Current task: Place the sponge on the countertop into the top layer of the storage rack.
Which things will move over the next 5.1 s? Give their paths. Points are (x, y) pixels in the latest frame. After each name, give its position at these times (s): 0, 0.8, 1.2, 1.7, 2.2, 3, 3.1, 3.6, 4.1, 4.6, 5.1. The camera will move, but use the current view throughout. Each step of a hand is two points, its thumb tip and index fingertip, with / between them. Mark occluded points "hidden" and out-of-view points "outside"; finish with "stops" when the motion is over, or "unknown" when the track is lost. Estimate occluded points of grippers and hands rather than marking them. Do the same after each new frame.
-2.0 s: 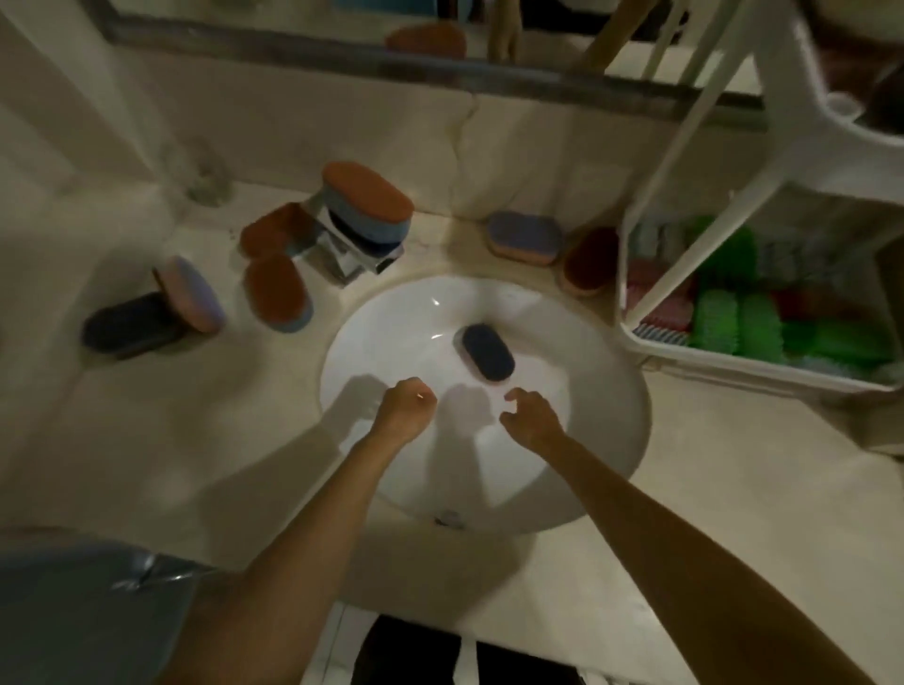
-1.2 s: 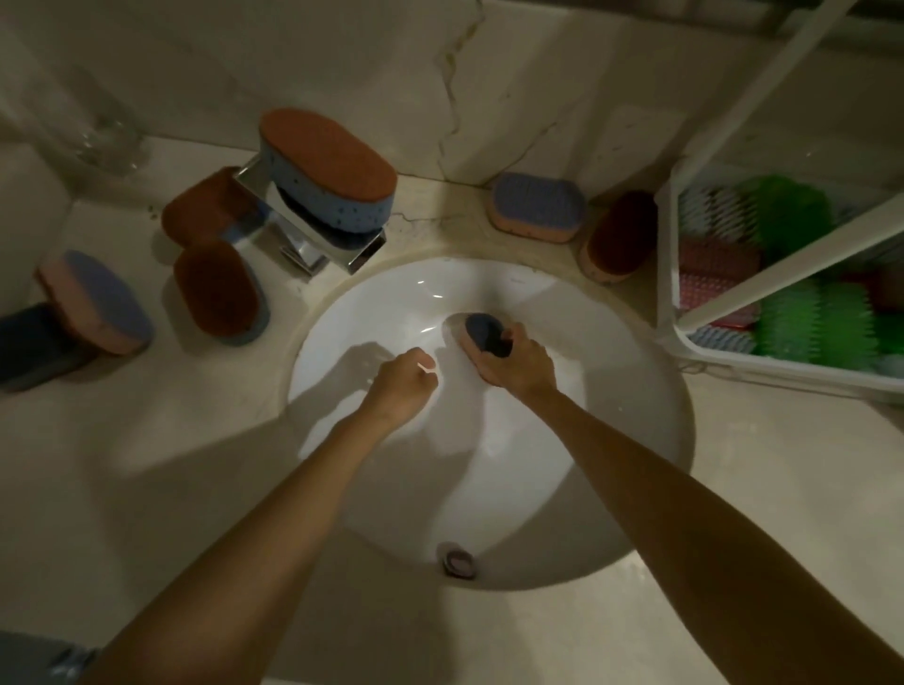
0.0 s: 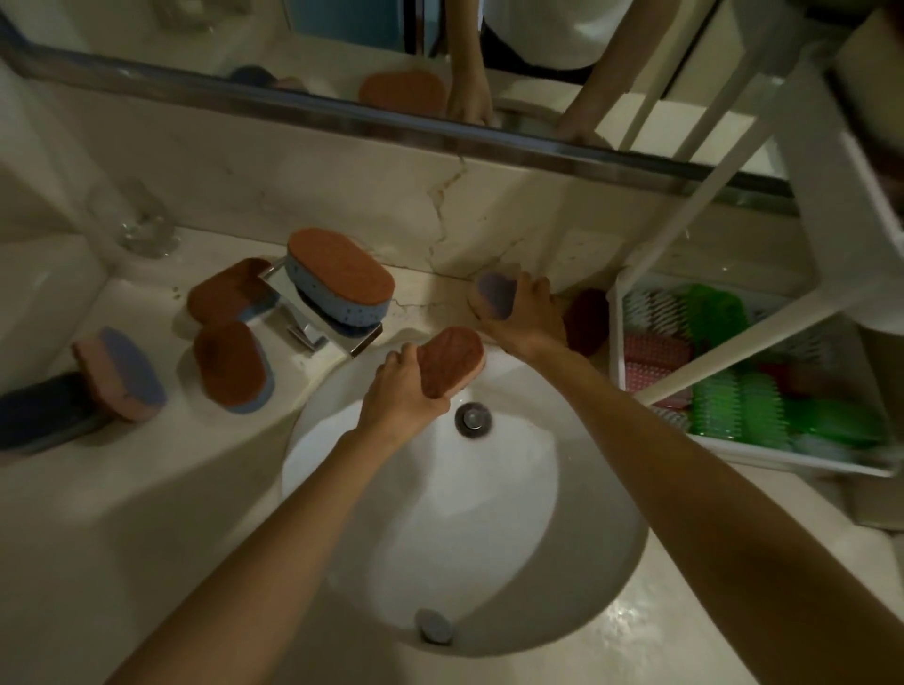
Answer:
pink sponge with rust and dark blue faces: (449, 362) outside hidden outside outside outside outside outside outside outside outside
pink sponge with rust and lavender faces: (506, 299) hidden outside outside outside outside outside outside outside outside outside
left hand: (451, 392)/(418, 344) outside outside outside outside outside outside outside outside outside outside

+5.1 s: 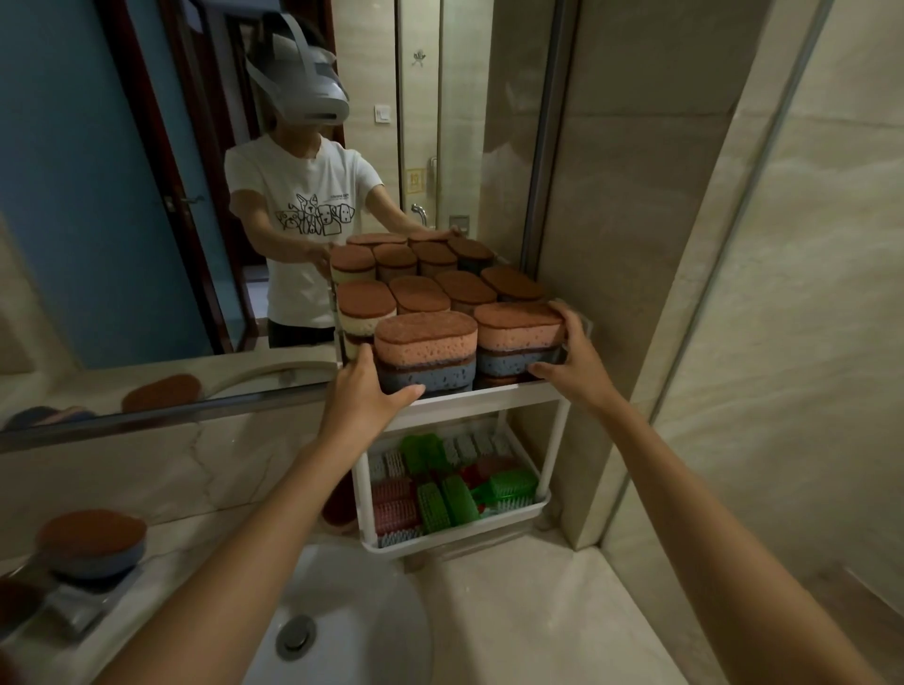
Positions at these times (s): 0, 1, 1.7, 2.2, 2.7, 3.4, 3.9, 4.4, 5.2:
pink sponge with rust and lavender faces: hidden outside outside outside outside (245, 266) (361, 266) (369, 282) (372, 284)
blue oval sponge with rust top: hidden outside outside outside outside (331, 250) (426, 247) (429, 253) (421, 270)
left hand: (423, 382)/(376, 352) outside outside outside outside (230, 220)/(200, 223) (355, 238)/(351, 242) (364, 253)/(352, 262) (354, 270)/(366, 268)
right hand: (527, 365)/(546, 304) outside outside outside outside (309, 263)/(346, 245) (409, 250)/(438, 231) (411, 253)/(438, 243) (393, 260)/(412, 266)

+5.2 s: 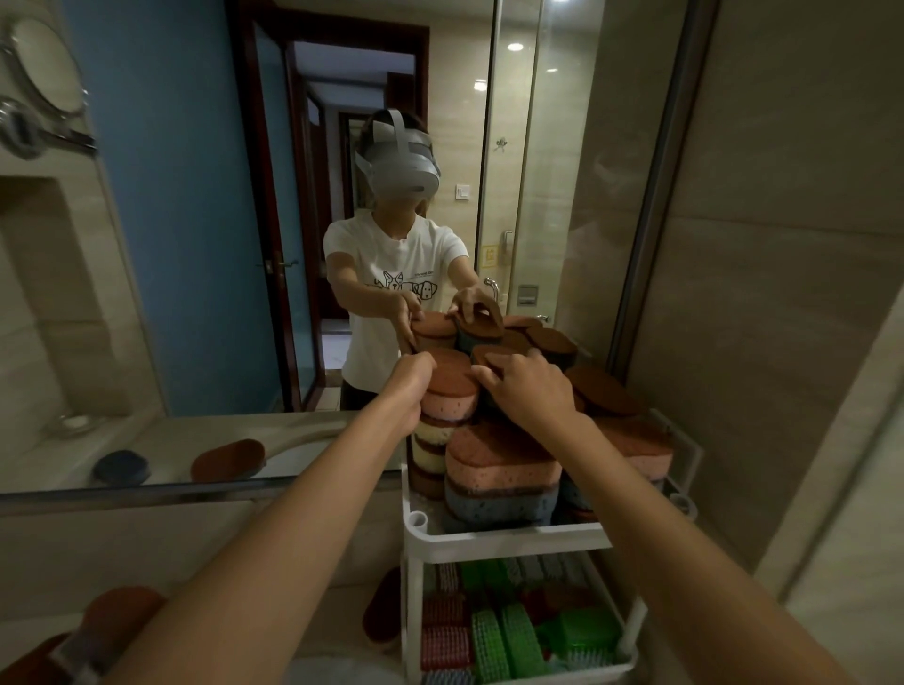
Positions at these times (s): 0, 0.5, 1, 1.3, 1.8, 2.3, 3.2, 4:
blue sponge with rust and navy faces: outside outside outside outside outside outside outside (154, 436)
blue oval sponge with rust top: (121, 621) (121, 621) (121, 621) (121, 621) (121, 621) (121, 621) (115, 630) (239, 433)
left hand: (430, 365)/(441, 361) (433, 359)/(415, 355) (386, 364)/(383, 346) (176, 566)/(199, 552) outside outside outside (152, 429)/(173, 420)
right hand: (473, 363)/(491, 366) (475, 363)/(486, 361) (450, 373)/(440, 359) (243, 537)/(226, 509) outside outside (94, 638)/(148, 573) (233, 452)/(273, 437)

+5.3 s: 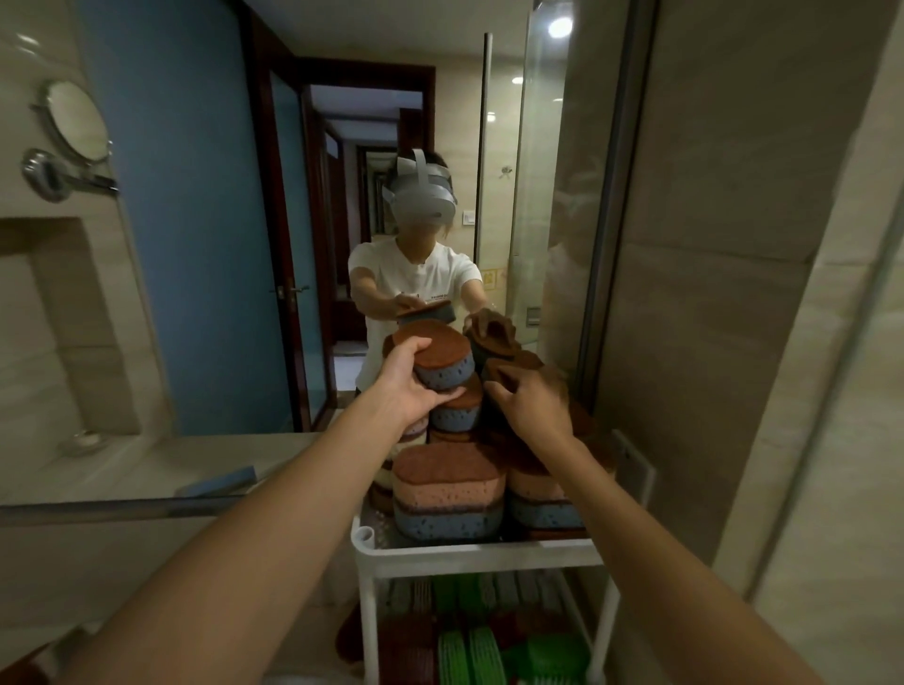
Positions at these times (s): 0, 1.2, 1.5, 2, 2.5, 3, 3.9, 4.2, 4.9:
blue sponge with rust and navy faces: (435, 354) (549, 333) (565, 373) (554, 387) stops
pink oval sponge with rust top: (349, 636) (349, 636) (349, 636) (349, 636) (349, 636) (349, 636) (358, 621) (350, 627) outside
left hand: (439, 341)/(440, 343) (515, 337)/(516, 337) (517, 399)/(510, 375) (510, 414)/(508, 377) (497, 382)/(506, 359) (271, 506)/(292, 504) outside outside outside
right hand: (482, 381)/(491, 383) (546, 353)/(566, 314) (559, 378)/(569, 346) (537, 397)/(549, 373) (537, 380)/(524, 377) (325, 518)/(308, 514) (322, 658)/(354, 614) (330, 647)/(350, 616) outside

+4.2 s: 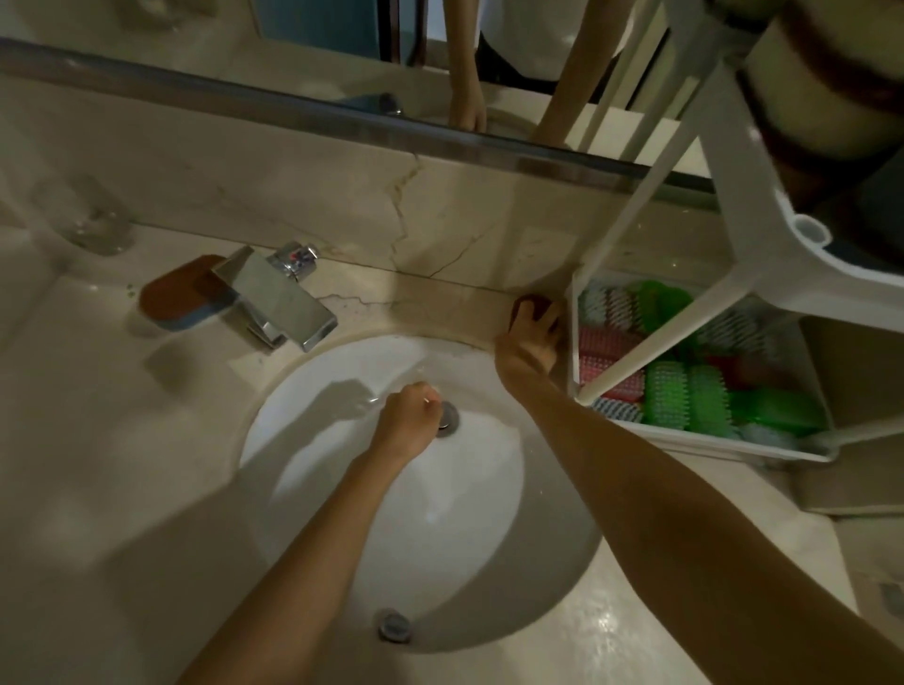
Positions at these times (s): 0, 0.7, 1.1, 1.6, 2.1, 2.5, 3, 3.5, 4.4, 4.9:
pink oval sponge with rust top: (531, 319) (183, 394) (180, 361) (170, 366) (259, 213) outside outside outside outside outside
blue oval sponge with rust top: (186, 292) (186, 292) (194, 286) (142, 301) (109, 131) outside outside outside outside outside
left hand: (426, 394)/(432, 396) (162, 359)/(160, 335) (187, 313)/(162, 272) (160, 332)/(101, 301) (129, 195)/(29, 73) outside outside outside outside outside
right hand: (509, 332)/(528, 308) (188, 421)/(224, 385) (194, 390)/(214, 346) (197, 401)/(209, 356) (283, 290)/(307, 236) outside outside outside outside outside

